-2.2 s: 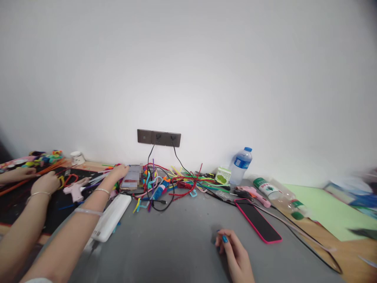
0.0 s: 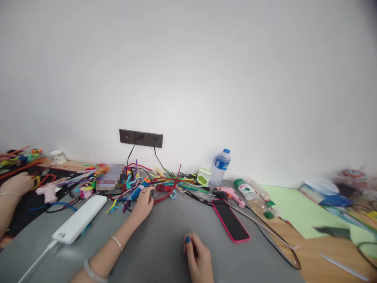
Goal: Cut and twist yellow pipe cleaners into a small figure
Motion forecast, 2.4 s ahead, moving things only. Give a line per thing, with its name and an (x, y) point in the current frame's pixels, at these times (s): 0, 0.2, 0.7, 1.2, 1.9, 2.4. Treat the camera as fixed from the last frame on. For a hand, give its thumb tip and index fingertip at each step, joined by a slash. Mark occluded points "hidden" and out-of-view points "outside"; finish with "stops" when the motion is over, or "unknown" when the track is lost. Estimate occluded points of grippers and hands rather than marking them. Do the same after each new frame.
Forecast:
left hand: (149, 198)/(155, 190) (150, 196)/(156, 189) (152, 196)/(157, 189) (152, 196)/(157, 188) (158, 184)/(160, 184) (158, 182)/(161, 180)
right hand: (187, 238)/(185, 251) (187, 237)/(185, 249) (187, 234)/(184, 244) (187, 227)/(184, 236) (169, 182)/(168, 189) (178, 179)/(174, 180)

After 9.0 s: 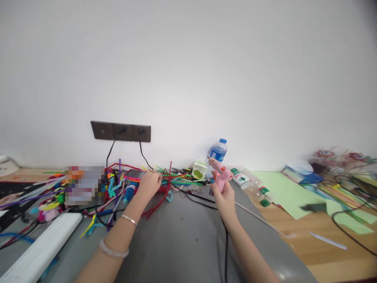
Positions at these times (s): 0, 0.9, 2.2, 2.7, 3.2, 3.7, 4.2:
pink hot glue gun: (220, 172) (181, 172) (189, 166) (182, 169) (184, 167) (184, 164) (183, 164)
long translucent glue stick: hidden hidden hidden (147, 147) (169, 160) (170, 166) (171, 168)
left hand: (158, 178)/(160, 180) (163, 181)/(166, 182) (171, 179)/(175, 181) (150, 144)/(148, 144) (171, 163)/(171, 161) (176, 167)/(176, 168) (176, 169)/(176, 171)
right hand: (212, 182)/(211, 174) (175, 178)/(176, 173) (186, 172)/(180, 168) (182, 173)/(180, 171) (185, 172)/(181, 171) stops

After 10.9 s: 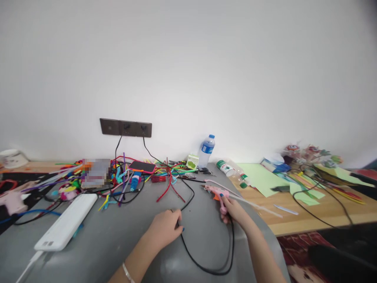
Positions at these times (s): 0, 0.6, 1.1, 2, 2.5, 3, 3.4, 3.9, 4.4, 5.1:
long translucent glue stick: (254, 205) (244, 211) stops
red pipe cleaner: (169, 184) (169, 185) (160, 183) (161, 180) stops
left hand: (180, 228)/(182, 222) (160, 199)/(158, 195) (156, 193)/(157, 193) (154, 192)/(157, 187) stops
right hand: (221, 195)/(220, 206) (182, 201)/(180, 202) (179, 178)/(175, 176) (173, 174)/(168, 174) (185, 165)/(182, 166) (179, 166)/(174, 167) (176, 169)/(175, 170) (175, 167)/(177, 169) (178, 169)/(174, 171) (185, 155)/(182, 158)

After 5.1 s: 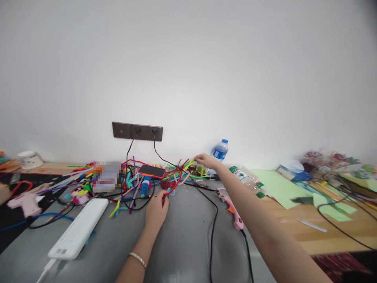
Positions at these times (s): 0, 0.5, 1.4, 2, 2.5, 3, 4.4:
red pipe cleaner: (175, 186) (176, 186) (182, 188) stops
yellow pipe cleaner: (188, 164) (224, 141) (157, 186) (152, 188) (165, 202) (165, 196) (164, 231)
yellow pipe cleaner: hidden (263, 144) (172, 227) (189, 198) (173, 209) (173, 209) (167, 234)
left hand: (166, 198)/(168, 193) (166, 199)/(169, 194) (163, 195)/(158, 193) (159, 192)/(160, 187) (170, 196)/(169, 211) (170, 197)/(173, 204) (183, 216)/(177, 225)
right hand: (197, 160)/(193, 163) (231, 135)/(229, 137) (167, 205)/(170, 209) (190, 193)/(189, 192) (173, 199)/(173, 201) (173, 200)/(172, 196) (184, 195)/(174, 197)

